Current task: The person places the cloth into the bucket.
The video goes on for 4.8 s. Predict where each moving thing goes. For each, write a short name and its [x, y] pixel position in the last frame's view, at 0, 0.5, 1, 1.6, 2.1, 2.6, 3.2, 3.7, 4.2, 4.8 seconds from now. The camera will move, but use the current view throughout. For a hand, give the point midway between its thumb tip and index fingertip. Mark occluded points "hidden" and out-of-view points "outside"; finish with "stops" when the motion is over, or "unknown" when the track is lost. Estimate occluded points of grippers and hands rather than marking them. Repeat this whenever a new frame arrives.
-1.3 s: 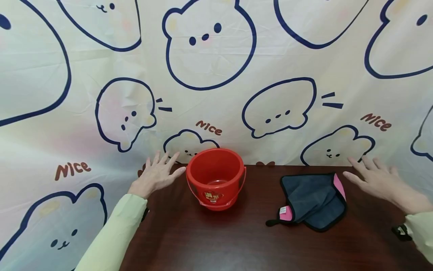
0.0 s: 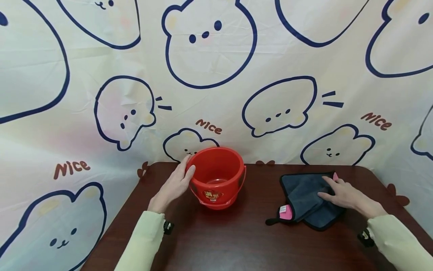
dark gray and pink cloth: [312, 199] [311, 200] [311, 200] [303, 186] [296, 168] [283, 150] [260, 135] [242, 125] [235, 122] hidden
right hand: [316, 187] [319, 194] [319, 195] [313, 170] [305, 153] [293, 136] [269, 117] [249, 109] [238, 108] unknown

